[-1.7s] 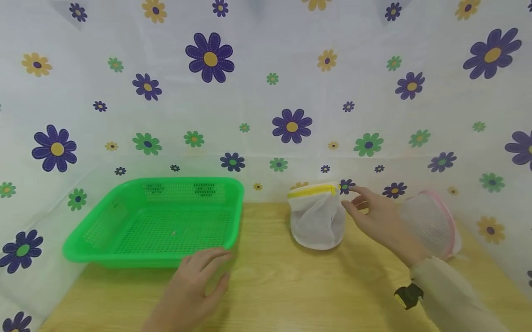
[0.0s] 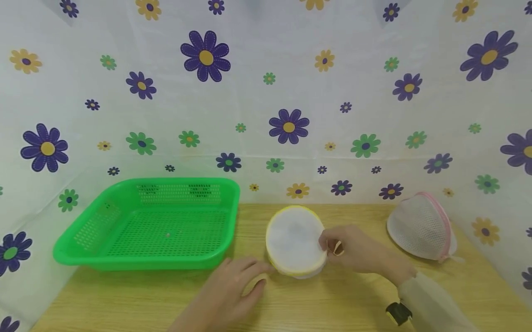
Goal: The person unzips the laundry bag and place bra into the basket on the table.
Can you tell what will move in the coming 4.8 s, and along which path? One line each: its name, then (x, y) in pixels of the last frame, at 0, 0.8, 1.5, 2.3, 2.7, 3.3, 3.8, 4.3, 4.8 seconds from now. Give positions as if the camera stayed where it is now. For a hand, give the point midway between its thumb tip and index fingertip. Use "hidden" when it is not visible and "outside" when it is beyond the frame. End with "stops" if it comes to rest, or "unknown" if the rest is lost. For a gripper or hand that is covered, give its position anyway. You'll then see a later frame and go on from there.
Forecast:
white mesh laundry bag with yellow zipper: (296, 242) (291, 256) (289, 252) stops
left hand: (261, 270) (292, 252) (286, 257) (286, 251) (284, 250) stops
right hand: (315, 248) (309, 243) (311, 243) (304, 245) (301, 243) (303, 247) (303, 249) (302, 253) (303, 258)

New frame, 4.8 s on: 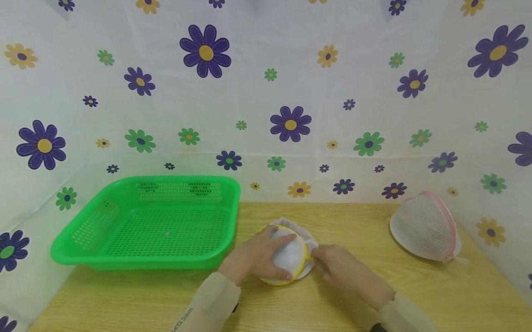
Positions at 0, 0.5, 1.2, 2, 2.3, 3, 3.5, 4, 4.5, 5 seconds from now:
right hand: (304, 258) (302, 251) (303, 245) (304, 250) (303, 250) (303, 254) (303, 256) (304, 257) (306, 258) (304, 267)

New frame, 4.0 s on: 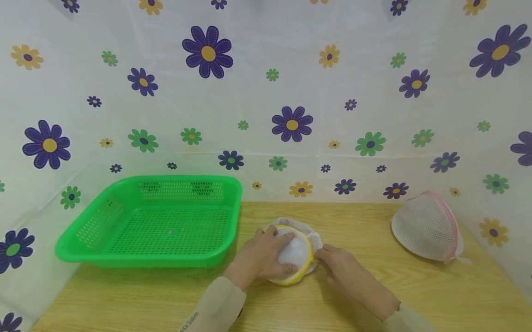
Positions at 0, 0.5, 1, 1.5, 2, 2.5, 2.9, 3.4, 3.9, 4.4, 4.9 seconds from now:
left hand: (287, 244) (286, 246) (286, 246) (286, 245) (287, 245) (286, 245) (286, 245) (287, 242) (292, 249) (300, 255) (300, 254)
right hand: (305, 256) (307, 258) (305, 267) (306, 268) (305, 268) (304, 273) (303, 275) (307, 268) (320, 250) (320, 249) (319, 245)

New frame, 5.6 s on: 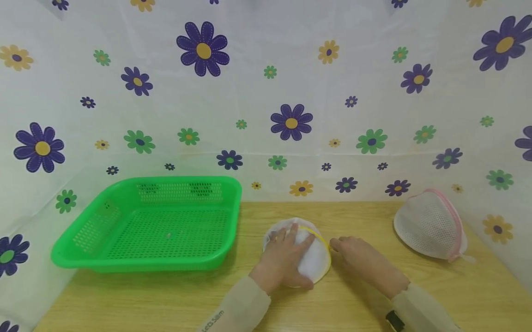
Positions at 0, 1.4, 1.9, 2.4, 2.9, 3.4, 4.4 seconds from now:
right hand: (326, 248) (328, 251) (329, 253) (331, 255) (332, 257) (329, 260) (331, 266)

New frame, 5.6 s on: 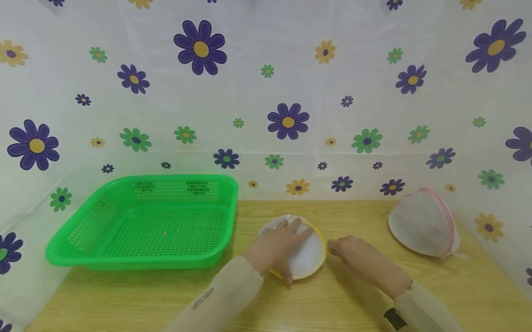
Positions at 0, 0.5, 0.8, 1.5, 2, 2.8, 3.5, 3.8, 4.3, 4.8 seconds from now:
right hand: (321, 251) (323, 251) (322, 253) (321, 255) (322, 258) (325, 251) (326, 254) (325, 254) (324, 256) (327, 260)

